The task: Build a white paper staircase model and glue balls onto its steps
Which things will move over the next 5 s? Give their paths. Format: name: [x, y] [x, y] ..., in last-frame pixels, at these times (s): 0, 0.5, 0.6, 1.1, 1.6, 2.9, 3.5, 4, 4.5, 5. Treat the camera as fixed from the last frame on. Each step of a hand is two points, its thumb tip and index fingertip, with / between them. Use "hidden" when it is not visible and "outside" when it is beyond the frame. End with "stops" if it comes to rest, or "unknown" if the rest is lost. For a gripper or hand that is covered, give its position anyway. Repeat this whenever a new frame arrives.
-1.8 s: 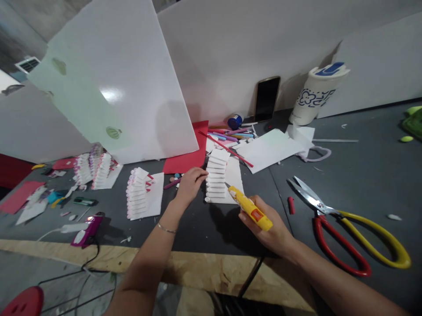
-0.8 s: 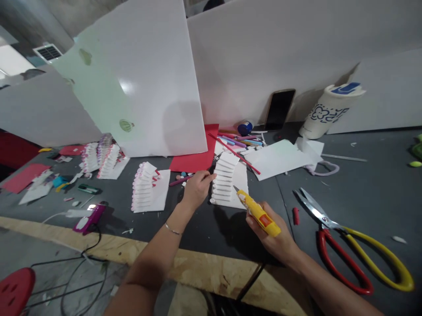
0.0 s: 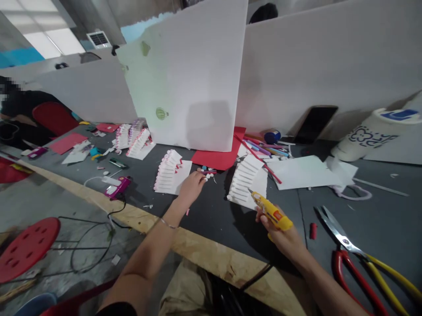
yellow hot glue gun: [272, 212] [272, 212] [272, 211] [270, 223] [270, 226] [271, 225] [275, 226] [279, 222] stops
small white ball: hidden [208, 177] [221, 181] [243, 189] [244, 191] [244, 191] [242, 189] [230, 172] [236, 168] [236, 170]
left hand: [204, 180]/[205, 180] [209, 181]/[211, 179] [220, 183]/[220, 180] [246, 190]/[244, 190] [247, 193]/[244, 190] [247, 193]/[245, 191] [245, 191]/[243, 189] [232, 174]/[229, 171] [234, 171]/[236, 170] [236, 170]/[238, 172]

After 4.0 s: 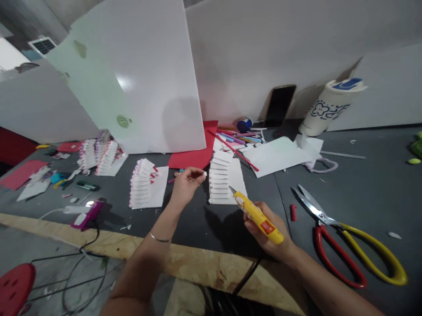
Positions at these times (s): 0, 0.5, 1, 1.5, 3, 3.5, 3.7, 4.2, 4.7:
small white ball: [204, 175] [211, 168] [212, 170] [213, 170] hidden hidden hidden hidden hidden
left hand: [206, 176]/[203, 174] [210, 171]/[212, 170] [211, 170]/[214, 171] [212, 170]/[214, 172] [225, 179]/[221, 186] [156, 179]/[159, 178] [142, 175]/[145, 175] [181, 183]/[185, 181] [191, 185]/[192, 179]

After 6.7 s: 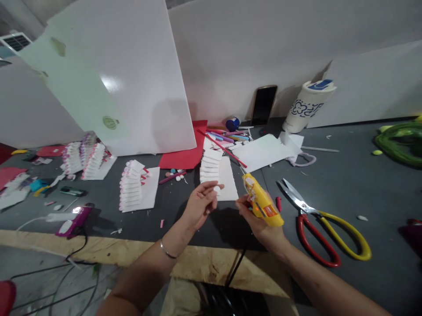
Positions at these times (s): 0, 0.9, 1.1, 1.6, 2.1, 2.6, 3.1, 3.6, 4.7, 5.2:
yellow hot glue gun: [262, 200] [240, 222] [241, 222] [240, 223] [241, 222] [240, 222] [245, 218] [245, 220] [241, 224] [240, 226]
small white ball: [216, 189] [210, 187] [210, 187] [211, 190] [212, 191] [211, 189] [207, 186] [205, 186] [208, 191] [210, 194]
left hand: [217, 191]/[216, 184] [214, 191]/[210, 186] [212, 190]/[211, 185] [213, 192]/[212, 187] [215, 193]/[213, 191] [212, 192]/[211, 189] [209, 187]/[209, 182] [205, 183]/[205, 189] [212, 195]/[208, 191] [213, 197]/[212, 193]
right hand: [237, 203]/[243, 202] [231, 223]/[233, 221] [230, 224]/[234, 222] [229, 223]/[234, 223] [230, 222]/[235, 223] [230, 221]/[236, 223] [232, 219]/[240, 220] [232, 220]/[239, 221] [230, 222]/[238, 226] [229, 225]/[237, 227]

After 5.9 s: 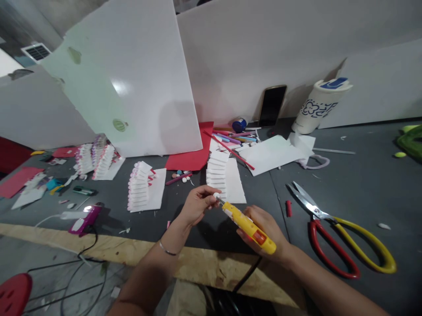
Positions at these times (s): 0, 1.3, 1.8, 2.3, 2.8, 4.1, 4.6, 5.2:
yellow hot glue gun: [249, 228] [249, 225] [250, 220] [252, 218] stops
small white ball: [216, 195] [207, 186] [198, 178] [195, 170] [206, 163] stops
left hand: [219, 198]/[218, 194] [210, 186]/[207, 184] [199, 176]/[198, 178] [198, 168]/[195, 169] [208, 166]/[206, 163] [210, 166]/[214, 168] stops
right hand: [237, 226]/[246, 230] [238, 224]/[246, 226] [240, 221]/[246, 222] [241, 218]/[248, 220] stops

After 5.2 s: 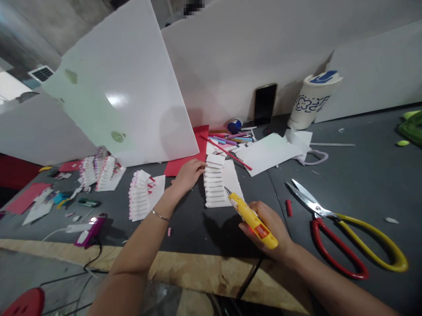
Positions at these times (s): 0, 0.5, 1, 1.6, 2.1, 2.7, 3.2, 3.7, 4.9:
yellow hot glue gun: [253, 220] [253, 220] [253, 221] [254, 220] [256, 217] [255, 218] [255, 218] [252, 220] [267, 209]
small white ball: [182, 186] [182, 186] [182, 186] [182, 186] [183, 187] [191, 192] [206, 187] [207, 194] [246, 304]
left hand: [204, 170]/[209, 170] [204, 170]/[210, 170] [204, 170]/[208, 171] [180, 180]/[183, 182] [184, 189]/[186, 187] [194, 192]/[196, 189] [212, 190]/[213, 181] [214, 197]/[213, 188] outside/[257, 314]
right hand: [241, 221]/[247, 222] [240, 222]/[247, 222] [239, 222]/[247, 223] [240, 222]/[247, 222] [242, 221]/[248, 221] [242, 221]/[248, 222] [241, 222]/[247, 223] [239, 223]/[245, 222] [250, 212]/[252, 214]

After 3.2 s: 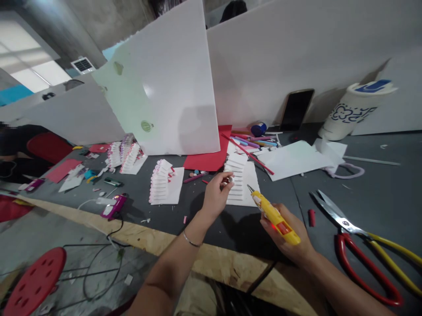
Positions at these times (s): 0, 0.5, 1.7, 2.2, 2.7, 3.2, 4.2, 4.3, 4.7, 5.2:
yellow hot glue gun: [276, 218] [273, 219] [291, 210] [270, 217] [287, 204] [286, 206] [280, 212] stops
small white ball: [230, 180] [232, 185] [262, 292] [251, 277] [198, 222] [217, 212] [217, 212] [216, 209] [217, 210] [219, 214]
left hand: [232, 184]/[234, 176] [237, 190]/[234, 182] [256, 304]/[271, 303] [245, 290]/[258, 283] [202, 228]/[199, 220] [221, 217]/[216, 211] [220, 215]/[218, 207] [219, 214]/[217, 206] [219, 213]/[216, 209] [217, 214]/[219, 212]
right hand: [260, 218]/[266, 221] [259, 220]/[264, 220] [272, 211]/[273, 213] [260, 224]/[255, 222] [272, 204]/[266, 201] [273, 207]/[265, 208] [266, 216]/[264, 215] [267, 214]/[264, 215] [266, 216]/[263, 215] [268, 213]/[265, 212]

